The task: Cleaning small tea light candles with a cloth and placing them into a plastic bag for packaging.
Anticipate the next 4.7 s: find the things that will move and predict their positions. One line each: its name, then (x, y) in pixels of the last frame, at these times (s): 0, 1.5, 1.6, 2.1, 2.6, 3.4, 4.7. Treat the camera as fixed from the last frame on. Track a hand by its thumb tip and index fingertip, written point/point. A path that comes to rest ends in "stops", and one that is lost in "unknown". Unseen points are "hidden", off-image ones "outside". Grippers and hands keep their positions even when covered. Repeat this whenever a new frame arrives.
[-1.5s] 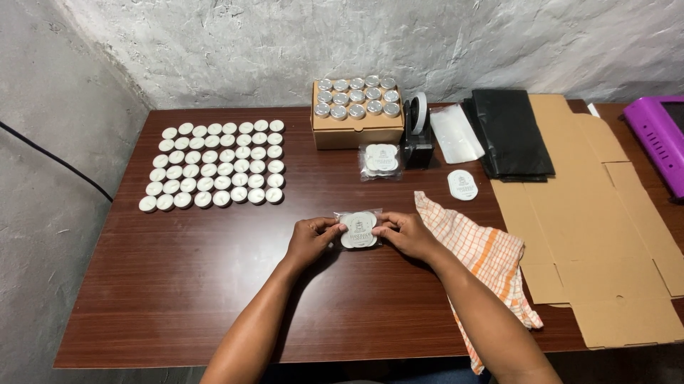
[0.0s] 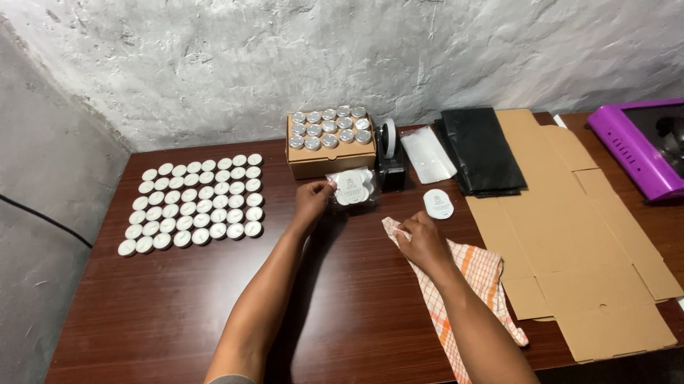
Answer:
orange and white checked cloth: (470, 283) (467, 280) (465, 279) (461, 280) (450, 282) (440, 288) (439, 289)
white tea light candle: (252, 228) (252, 228) (250, 228) (252, 227) (279, 239) (334, 254) (338, 259)
left hand: (336, 182)/(335, 184) (262, 229)/(249, 221) (259, 229)/(241, 223) (261, 231)/(245, 225) (288, 244)/(273, 233) (337, 264)/(334, 247) (339, 269)/(339, 250)
right hand: (398, 238)/(400, 232) (397, 241)/(395, 230) (395, 244)/(393, 231) (388, 249)/(385, 237) (366, 262)/(363, 251) (345, 261)/(339, 254) (347, 262)/(341, 256)

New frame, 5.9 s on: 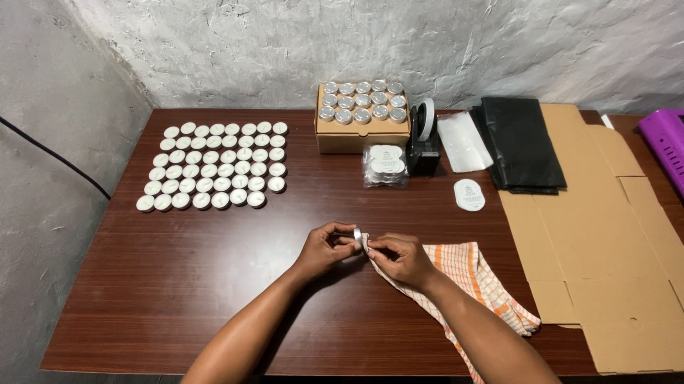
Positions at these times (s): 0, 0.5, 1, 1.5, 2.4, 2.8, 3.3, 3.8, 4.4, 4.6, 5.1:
white tea light candle: (358, 239) (363, 248) (361, 243) (356, 236) (365, 246) (363, 244) (360, 240) (364, 243) (360, 238) (362, 247) (366, 253)
left hand: (359, 249)/(357, 227) (361, 259)/(362, 235) (359, 253)/(359, 230) (359, 246)/(350, 231) (364, 256)/(364, 228) (360, 253)/(356, 236) (360, 250)/(355, 232) (361, 252)/(359, 234) (359, 247)/(353, 232) (364, 254)/(360, 233) (365, 262)/(368, 247)

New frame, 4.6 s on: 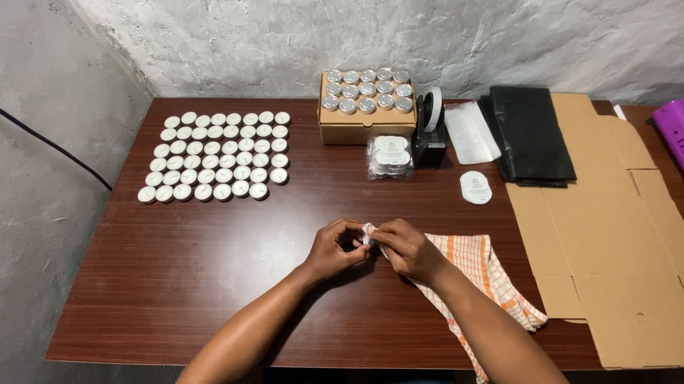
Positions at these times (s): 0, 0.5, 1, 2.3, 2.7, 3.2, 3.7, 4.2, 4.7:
left hand: (368, 246)/(365, 226) (369, 255)/(373, 240) (366, 243)/(359, 224) (365, 241)/(364, 221) (367, 245)/(367, 224) (368, 249)/(369, 230) (368, 247)/(368, 226) (369, 254)/(371, 234) (369, 255)/(370, 235)

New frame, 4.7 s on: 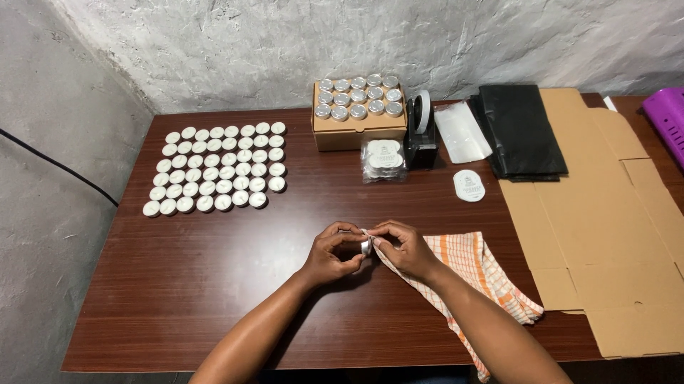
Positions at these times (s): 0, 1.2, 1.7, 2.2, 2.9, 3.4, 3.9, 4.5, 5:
white tea light candle: (366, 246) (361, 241) (366, 244) (361, 235) (365, 244) (352, 226) (357, 203) (365, 197) (365, 197)
left hand: (365, 257)/(365, 237) (366, 250)/(360, 229) (367, 254)/(361, 235) (360, 243)/(358, 226) (364, 251)/(364, 232) (352, 231)/(349, 214) (359, 212)/(354, 190) (370, 205)/(362, 188) (338, 218)/(332, 200)

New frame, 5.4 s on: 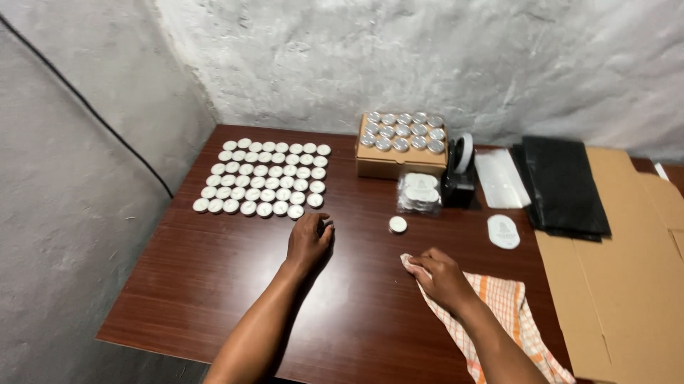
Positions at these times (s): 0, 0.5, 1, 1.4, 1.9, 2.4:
white tea light candle: (295, 211) (295, 212) (297, 212) (303, 218) (327, 225) (381, 257)
left hand: (331, 227)/(327, 218) (304, 214)/(288, 205) (304, 215)/(291, 205) (311, 221)/(299, 213) (334, 230)/(324, 219) (379, 267)/(380, 249)

